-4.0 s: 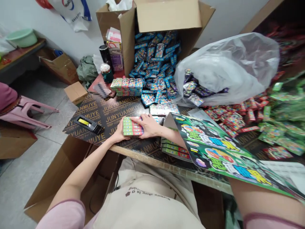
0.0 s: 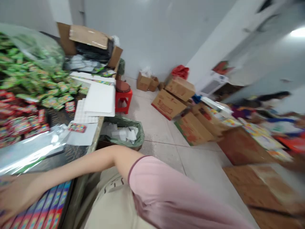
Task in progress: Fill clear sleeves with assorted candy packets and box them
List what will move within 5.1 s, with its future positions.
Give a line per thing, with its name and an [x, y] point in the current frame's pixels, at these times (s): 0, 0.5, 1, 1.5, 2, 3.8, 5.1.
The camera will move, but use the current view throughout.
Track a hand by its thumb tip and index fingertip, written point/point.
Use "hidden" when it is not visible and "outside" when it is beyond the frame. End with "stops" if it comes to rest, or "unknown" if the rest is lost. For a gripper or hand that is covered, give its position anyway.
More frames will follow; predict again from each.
green printed candy display box: hidden [6, 214] [9, 210] [38, 207] [26, 208] [22, 211] outside

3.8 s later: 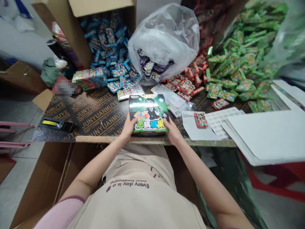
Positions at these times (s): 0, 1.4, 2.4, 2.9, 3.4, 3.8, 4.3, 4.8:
green printed candy display box: [149, 115] [130, 118] [147, 119] [154, 116] [151, 136] [151, 136] [151, 136] [148, 127]
right hand: [168, 117]/[167, 110] [54, 127]/[56, 130] [136, 165]/[131, 164] [171, 136]/[173, 124] [184, 142]/[186, 127] [173, 181]/[162, 160] [162, 185]/[152, 171] [153, 153]/[152, 157]

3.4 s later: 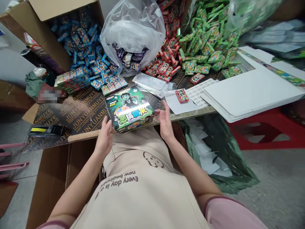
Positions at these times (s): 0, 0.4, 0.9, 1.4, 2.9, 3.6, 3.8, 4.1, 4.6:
green printed candy display box: [129, 109] [129, 109] [129, 109] [131, 108] [131, 106] [131, 106] [130, 106] [112, 116] [38, 207]
left hand: [108, 118]/[110, 111] [132, 123]/[142, 134] [141, 131]/[139, 134] [137, 128]/[138, 128] [136, 127]/[136, 117] [128, 119]/[127, 115] [98, 111]/[102, 110] [85, 127]/[94, 121] [31, 222]/outside
right hand: [161, 111]/[163, 100] [151, 140]/[142, 127] [146, 149]/[137, 141] [139, 129]/[140, 134] [134, 125]/[142, 135] [169, 94]/[159, 98] [144, 97]/[142, 94] [117, 111]/[118, 93] [76, 156]/[70, 155]

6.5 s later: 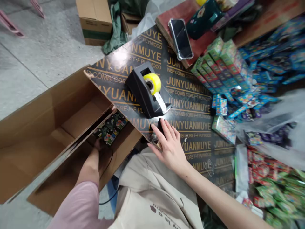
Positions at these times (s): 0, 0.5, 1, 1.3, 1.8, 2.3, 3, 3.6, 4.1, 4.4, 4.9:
single filled candy sleeve: [224, 129] [224, 129] [224, 129] [224, 129] [235, 131] [205, 135] [216, 89] stops
clear sleeve with printed label: hidden hidden hidden hidden hidden hidden [299, 186] outside outside outside outside
pile of empty clear sleeves: [242, 169] [242, 169] [242, 169] [249, 165] [258, 177] [275, 187] outside stops
right hand: [150, 142]/[151, 124] [151, 145]/[153, 126] [216, 168]/[220, 145] [263, 174]/[286, 177] [255, 180]/[261, 176] [254, 178]/[259, 174] [290, 200]/[291, 184] outside outside outside outside

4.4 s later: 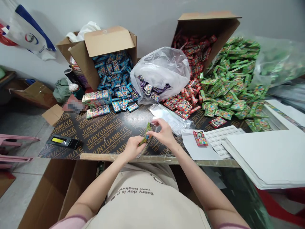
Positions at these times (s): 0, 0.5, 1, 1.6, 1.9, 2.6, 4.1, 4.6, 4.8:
clear sleeve with printed label: [145, 138] [135, 139] [106, 122] [120, 116] [118, 121] [142, 141] [146, 133] [147, 140] [148, 141]
handful of blue candy packets: hidden hidden [122, 89] [131, 102] [129, 102] [132, 104] stops
left hand: [145, 143]/[143, 148] [139, 145]/[144, 134] [107, 117]/[110, 116] [122, 113]/[124, 114] [119, 117]/[121, 117] [145, 145]/[151, 137] [145, 140]/[143, 135] [141, 127]/[145, 128] [144, 127]/[145, 126]
right hand: [147, 130]/[153, 125] [140, 133]/[143, 126] [115, 91]/[120, 86] [132, 103]/[130, 96] [126, 102]/[127, 98] [145, 140]/[149, 136] [148, 142]/[148, 136] [155, 126]/[151, 127] [157, 125]/[150, 127]

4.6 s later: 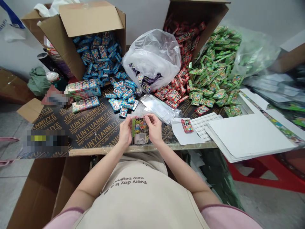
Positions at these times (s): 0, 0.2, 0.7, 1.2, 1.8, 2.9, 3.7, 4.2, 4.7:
clear sleeve with printed label: [140, 130] [141, 131] [141, 132] [143, 133] [116, 135] [112, 136] [117, 135] [120, 134] [120, 129]
blue candy packet: hidden hidden hidden hidden [130, 105] [139, 126] [140, 130] [137, 133] [128, 128]
left hand: [134, 117]/[138, 118] [137, 117]/[138, 116] [141, 123]/[140, 122] [139, 127]/[141, 128] [103, 130]/[98, 126] [135, 126]/[138, 130] [121, 143]/[127, 126] [124, 140]/[125, 120] [125, 135]/[123, 116]
right hand: [147, 115]/[144, 116] [149, 114]/[143, 117] [147, 122]/[145, 120] [149, 126]/[144, 123] [131, 108]/[129, 104] [141, 124]/[139, 116] [139, 137]/[139, 123] [137, 140]/[135, 122] [140, 116]/[141, 106]

